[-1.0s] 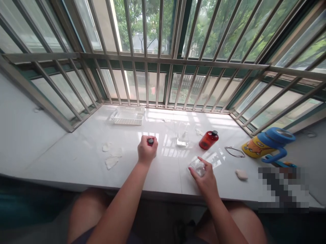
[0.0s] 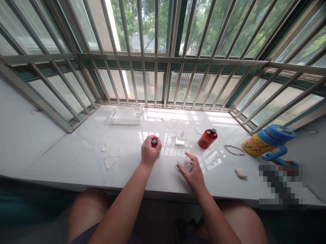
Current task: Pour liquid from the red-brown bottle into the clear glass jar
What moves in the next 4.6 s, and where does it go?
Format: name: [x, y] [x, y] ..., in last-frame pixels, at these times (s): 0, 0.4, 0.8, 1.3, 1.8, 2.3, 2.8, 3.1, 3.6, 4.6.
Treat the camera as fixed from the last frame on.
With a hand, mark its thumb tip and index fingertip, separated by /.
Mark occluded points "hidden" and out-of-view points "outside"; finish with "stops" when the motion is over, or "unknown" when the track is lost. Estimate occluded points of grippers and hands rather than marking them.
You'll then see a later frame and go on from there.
black bottle cap: [154, 142] [154, 142] [154, 142] [152, 143] [151, 145] [151, 145] [151, 144] [152, 145] [152, 145] [152, 149]
left hand: [159, 141]/[157, 139] [158, 141]/[155, 139] [158, 141]/[156, 140] [156, 144]/[155, 141] [156, 146]/[154, 142] [157, 146]/[154, 142] [158, 146]/[152, 141] [158, 146]/[155, 140] [159, 146]/[155, 140] [159, 146]/[151, 143]

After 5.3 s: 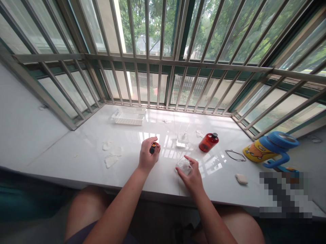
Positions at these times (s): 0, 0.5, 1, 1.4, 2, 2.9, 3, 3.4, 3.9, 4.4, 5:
black bottle cap: [152, 150] [126, 155] [133, 154] [135, 158] [137, 159] stops
clear glass stopper: [185, 165] [185, 165] [185, 165] [184, 165] [184, 164] [185, 164] [183, 163] [178, 163] [182, 160] [189, 170] [129, 162]
left hand: [159, 146]/[158, 141] [133, 151]/[130, 153] [132, 155]/[134, 152] [136, 159]/[135, 153] [159, 171]/[162, 168] [187, 167]/[186, 161] [188, 168]/[184, 157] [186, 171]/[182, 160] [187, 164]/[185, 159] [190, 174]/[194, 167] [127, 165]/[134, 160]

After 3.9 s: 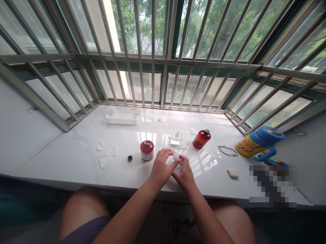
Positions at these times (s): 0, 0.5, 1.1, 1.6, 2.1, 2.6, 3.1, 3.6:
red-brown bottle: [147, 150] [147, 150] [147, 150] [147, 150] [152, 148] [156, 147] [158, 155] [158, 156]
clear glass stopper: [175, 157] [181, 167] [123, 161] [126, 160] stops
left hand: [179, 161]/[176, 156] [181, 170]/[184, 164] [120, 164]/[128, 159] [128, 159]/[130, 150] [150, 145]/[150, 139] [164, 143]/[162, 142] [164, 155]/[164, 152] [163, 154]/[163, 151]

